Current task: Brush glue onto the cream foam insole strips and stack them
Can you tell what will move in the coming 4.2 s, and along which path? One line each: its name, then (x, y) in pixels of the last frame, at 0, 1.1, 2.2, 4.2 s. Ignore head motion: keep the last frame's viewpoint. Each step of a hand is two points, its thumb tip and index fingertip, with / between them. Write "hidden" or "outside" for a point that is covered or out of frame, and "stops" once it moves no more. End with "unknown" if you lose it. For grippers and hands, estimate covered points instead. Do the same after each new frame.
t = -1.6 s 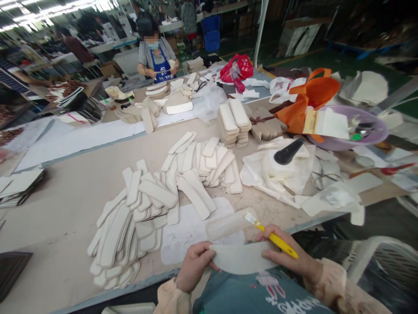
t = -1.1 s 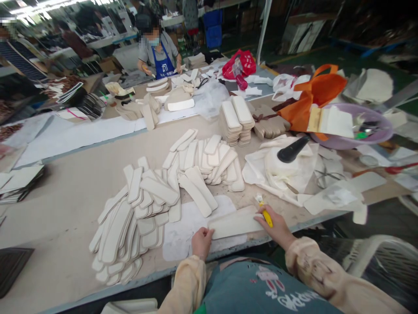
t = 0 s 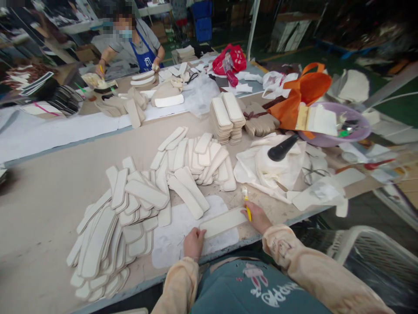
yellow glue brush: (248, 208) (244, 221) (266, 213) (248, 218)
cream foam insole strip: (223, 222) (220, 223) (232, 226) (204, 207)
beige backing strip: (223, 222) (221, 223) (236, 227) (202, 210)
left hand: (203, 230)/(201, 237) (202, 229)/(200, 238) (221, 228)/(215, 229) (170, 181)/(167, 178)
right hand: (244, 210)/(243, 208) (241, 229)/(239, 224) (256, 220)/(261, 213) (231, 222)/(240, 216)

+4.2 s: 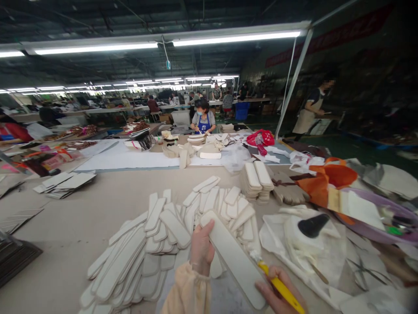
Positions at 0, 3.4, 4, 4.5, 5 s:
yellow glue brush: (280, 286) (318, 309) outside outside outside
cream foam insole strip: (234, 257) (221, 232) (215, 235) (216, 229) (200, 228)
beige backing strip: (234, 257) (221, 232) (217, 234) (219, 229) (206, 227)
small bunch of cream insole strips: (212, 239) (212, 239) (209, 237) (210, 230) (204, 231)
right hand: (261, 284)/(270, 281) (308, 303)/(305, 301) unknown

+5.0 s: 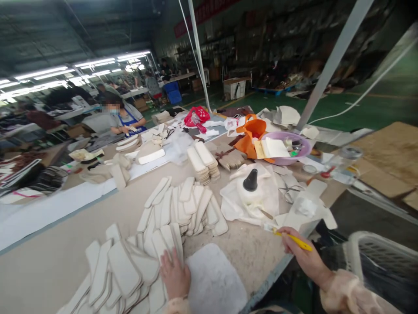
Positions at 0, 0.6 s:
yellow glue brush: (293, 239) (291, 223)
left hand: (184, 264)/(175, 251) (205, 271)/(206, 260)
right hand: (283, 237)/(279, 233) (283, 218)/(280, 220)

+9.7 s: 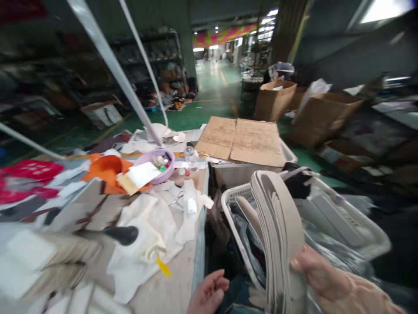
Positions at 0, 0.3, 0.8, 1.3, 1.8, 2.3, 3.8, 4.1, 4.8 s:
stack of beige strips: (278, 240) (176, 312) outside outside outside outside outside outside outside
left hand: (218, 299)/(222, 274) outside/(155, 309) outside outside outside outside outside outside outside
right hand: (290, 265)/(269, 248) outside outside outside outside outside outside outside outside

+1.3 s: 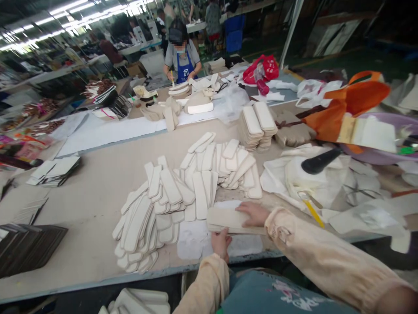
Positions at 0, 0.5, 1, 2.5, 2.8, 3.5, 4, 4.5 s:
stack of beige strips: (235, 221) (246, 223) (237, 249) (246, 250) (248, 247) (243, 246) (241, 246) (234, 253)
left hand: (227, 227)/(221, 225) (231, 237)/(224, 231) (232, 248)/(229, 240) (239, 247)/(238, 243) (241, 244)/(241, 241) (240, 249)/(236, 240) (239, 252)/(237, 243) (230, 255)/(229, 247)
right hand: (245, 226)/(236, 211) (251, 237)/(243, 238) (255, 232)/(246, 218) (256, 224)/(252, 219) (253, 224)/(251, 222) (253, 232)/(244, 228) (251, 236)/(243, 234) (249, 235)/(241, 230)

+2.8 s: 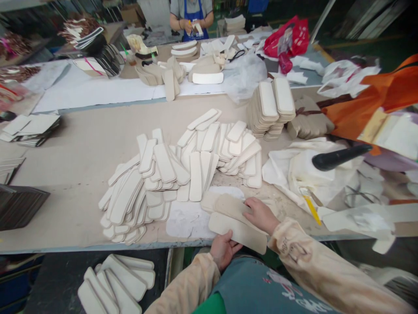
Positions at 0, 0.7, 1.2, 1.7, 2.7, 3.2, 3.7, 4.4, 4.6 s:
stack of beige strips: (238, 233) (233, 232) (231, 231) (224, 237) (224, 234) (231, 240) (230, 236) (227, 237) (223, 237)
left hand: (232, 229)/(232, 226) (230, 235)/(227, 225) (229, 237)/(228, 228) (219, 239)/(219, 230) (224, 237)/(221, 226) (221, 235)/(220, 231) (225, 241)/(221, 227) (221, 238)/(220, 228) (216, 244)/(218, 229)
right hand: (247, 212)/(246, 210) (246, 220)/(237, 215) (243, 224)/(236, 220) (242, 223)/(235, 217) (229, 248)/(220, 237) (242, 222)/(239, 223) (232, 229)/(231, 232) (240, 212)/(232, 200) (243, 219)/(233, 214)

